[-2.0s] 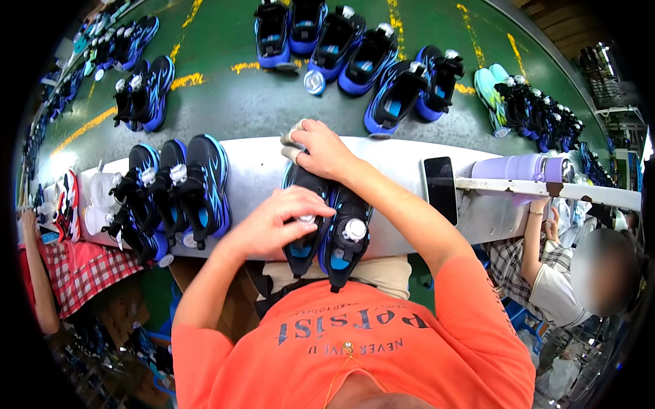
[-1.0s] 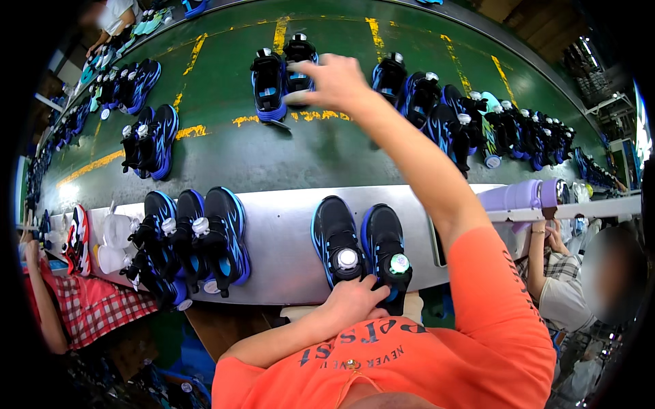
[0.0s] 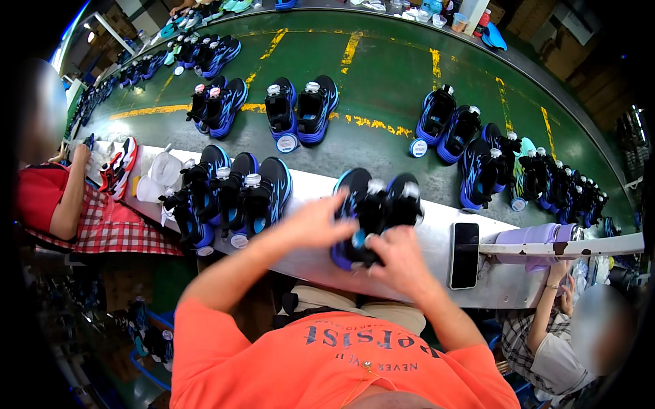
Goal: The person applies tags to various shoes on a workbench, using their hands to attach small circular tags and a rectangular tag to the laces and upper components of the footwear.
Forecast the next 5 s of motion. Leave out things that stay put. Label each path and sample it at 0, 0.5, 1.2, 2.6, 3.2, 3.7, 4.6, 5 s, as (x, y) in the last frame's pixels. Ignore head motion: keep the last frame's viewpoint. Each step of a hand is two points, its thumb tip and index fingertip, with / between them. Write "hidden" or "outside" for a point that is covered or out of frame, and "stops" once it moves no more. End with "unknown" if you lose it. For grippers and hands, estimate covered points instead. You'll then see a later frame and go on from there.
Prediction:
black and blue sneaker: (353, 217) (345, 218) (345, 218) (345, 218) (351, 240) (355, 242) (360, 251) (363, 245)
black and blue sneaker: (400, 210) (382, 255) (391, 263) (390, 266) (394, 270) (394, 270) (397, 268) (399, 266)
left hand: (340, 221)/(345, 189) (342, 241)/(347, 222) (378, 243)/(364, 246) (348, 238)/(350, 232) (332, 225)/(327, 227) (350, 261)/(340, 271) (367, 252)/(376, 238) (385, 285)/(384, 281)
right hand: (363, 268)/(370, 247) (420, 255)/(400, 229) (400, 272)/(394, 252) (404, 249)/(404, 227) (364, 248)/(356, 233) (362, 249)/(366, 235) (401, 274)/(402, 256) (399, 275)/(401, 257)

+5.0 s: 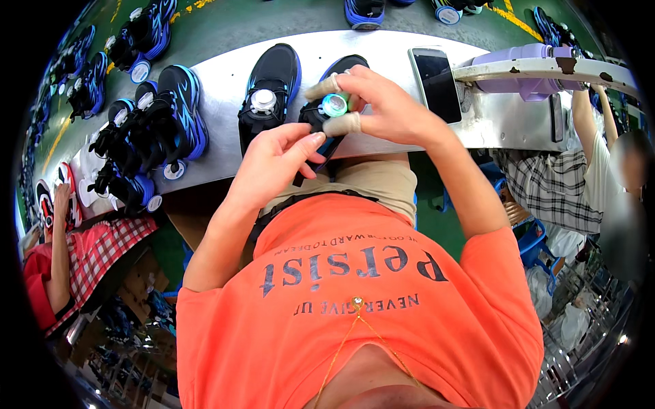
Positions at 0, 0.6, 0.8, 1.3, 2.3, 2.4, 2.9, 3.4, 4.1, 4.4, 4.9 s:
black and blue sneaker: (268, 100) (268, 100) (268, 100) (268, 100) (268, 100) (268, 100) (268, 100) (282, 132) (282, 135) (284, 137) (276, 123)
black and blue sneaker: (330, 110) (335, 113) (335, 111) (335, 112) (336, 113) (336, 112) (336, 122) (336, 130) stops
left hand: (319, 138)/(321, 135) (327, 134)/(336, 137) (330, 135)/(340, 136) (333, 136)/(347, 140) (334, 132)/(348, 138) (334, 132)/(348, 138) (311, 139)/(307, 132) (289, 130)/(288, 96) (280, 141)/(287, 103) (282, 138)/(278, 111) (260, 153)/(279, 153)
right hand: (331, 120)/(326, 98) (339, 122)/(328, 99) (338, 123)/(328, 99) (334, 122)/(330, 101) (340, 127)/(334, 103) (345, 123)/(336, 98) (326, 100)/(315, 71) (260, 75)/(252, 71) (260, 75)/(254, 70) (262, 74)/(255, 67) (278, 124)/(262, 108)

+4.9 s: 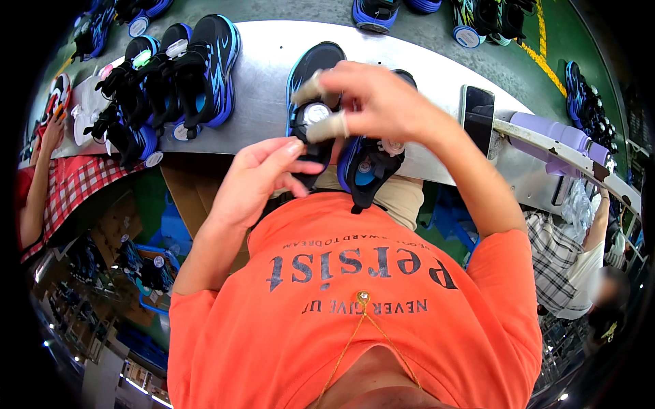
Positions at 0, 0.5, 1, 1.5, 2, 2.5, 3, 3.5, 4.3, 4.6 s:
black and blue sneaker: (314, 112) (319, 114) (321, 106) (322, 108) outside outside stops
black and blue sneaker: (377, 148) (377, 148) (377, 148) (387, 134) outside outside stops
black and blue sneaker: hidden hidden hidden outside outside outside (275, 79) stops
black and blue sneaker: hidden hidden hidden outside outside outside (358, 141) (375, 137) (371, 132) (370, 135)
black and blue sneaker: (376, 14) (376, 14) (376, 14) outside (481, 5) (470, 1) stops
black and blue sneaker: (424, 5) (424, 5) (424, 5) outside (518, 8) outside stops
left hand: (293, 144)/(311, 147) (304, 137)/(323, 141) (307, 139)/(324, 141) (362, 182)/(367, 166) outside outside (307, 155)/(316, 130) (342, 114)/(339, 109) (358, 155)/(356, 163) (357, 157)/(353, 167)
right hand: (325, 121)/(310, 96) (327, 134)/(312, 112) (328, 130)/(321, 108) outside (511, 1)/outside (485, 35)/(481, 27) (406, 130)/(373, 105) (384, 148)/(377, 132) (382, 147)/(384, 124) (371, 156)/(371, 126)

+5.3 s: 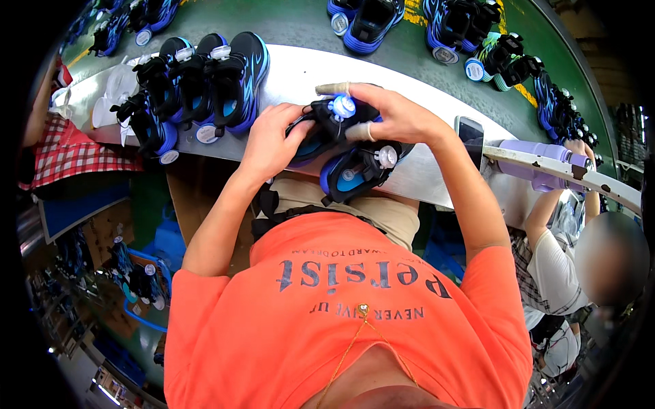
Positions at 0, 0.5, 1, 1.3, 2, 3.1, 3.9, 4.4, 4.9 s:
black and blue sneaker: (325, 125) (339, 124) (335, 129) (338, 124) (340, 138) (342, 133) (342, 133) (342, 133) (338, 160)
black and blue sneaker: (365, 169) (365, 169) (365, 169) (365, 169) (376, 161) (375, 153) (376, 153) (379, 152) (374, 171)
left hand: (307, 123)/(308, 109) (318, 129)/(306, 137) (323, 147)/(311, 158) (321, 147)/(312, 158) (342, 151)/(351, 136) (370, 174)/(371, 178) (373, 174)/(375, 180) (378, 180)/(384, 185) (346, 161)/(366, 137)
right hand: (351, 125)/(324, 88) (352, 137)/(333, 111) (340, 142)/(329, 114) (336, 132)/(344, 120) (371, 168)/(372, 147) (380, 167)/(383, 141) (385, 170)/(382, 148) (383, 168)/(380, 148) (332, 92)/(329, 82)

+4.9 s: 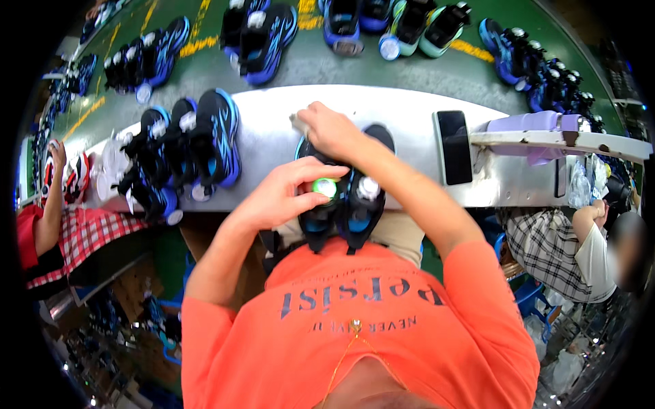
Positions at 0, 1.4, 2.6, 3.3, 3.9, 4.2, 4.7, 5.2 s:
black and blue sneaker: (320, 192) (313, 193) (306, 155) (293, 153) (301, 120) (247, 12) (223, 31) (223, 31)
black and blue sneaker: (366, 189) (366, 189) (366, 189) (366, 189) (349, 156) (291, 22) (267, 29) (267, 29)
black and blue sneaker: (342, 25) (342, 25) (342, 25) (342, 25) (311, 20) (359, 18) (301, 129) (291, 120)
black and blue sneaker: (376, 14) (376, 14) (376, 14) (376, 14) outside (391, 4) (345, 141) (343, 150)
left hand: (322, 197)/(336, 168) (311, 207)/(321, 186) (300, 175)/(312, 175) (306, 191)/(306, 189) (318, 176)/(323, 135) (276, 22)/(270, 6) (279, 152)/(277, 134) (320, 159)/(317, 149)
right hand: (302, 126)/(299, 116) (293, 116)/(287, 109) (313, 172)/(305, 153) (306, 153)/(301, 131) (314, 52)/(327, 29) (374, 47)/(381, 31) (318, 212)/(301, 192) (347, 162)/(326, 122)

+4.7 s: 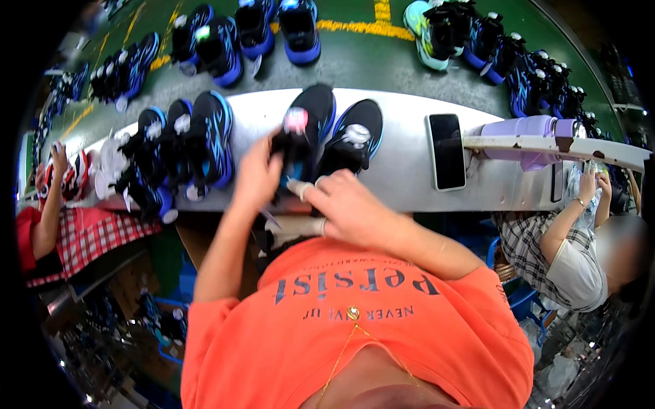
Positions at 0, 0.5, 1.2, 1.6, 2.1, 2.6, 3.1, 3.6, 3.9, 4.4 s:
black and blue sneaker: (304, 133) (295, 124) (295, 124) (295, 124) (295, 143) (301, 144) (307, 142) (317, 147) stops
black and blue sneaker: (351, 145) (347, 155) (354, 158) (355, 155) (345, 172) (345, 172) (345, 172) (350, 167) (348, 167) (356, 165)
left hand: (282, 156)/(280, 137) (324, 164)/(322, 153) (347, 180)/(335, 182) (344, 183)/(336, 190) (274, 131)/(276, 122) (286, 156)/(283, 167) (290, 157)/(285, 164) (319, 162)/(332, 144) (316, 156)/(327, 139) (353, 192)/(357, 195)
right hand: (322, 217)/(306, 196) (352, 167)/(332, 126) (366, 166)/(352, 143) (358, 163)/(360, 149) (311, 150)/(284, 122) (311, 151)/(293, 134) (305, 152)/(305, 128) (353, 180)/(356, 161) (353, 174)/(360, 158) (363, 182)/(359, 155)

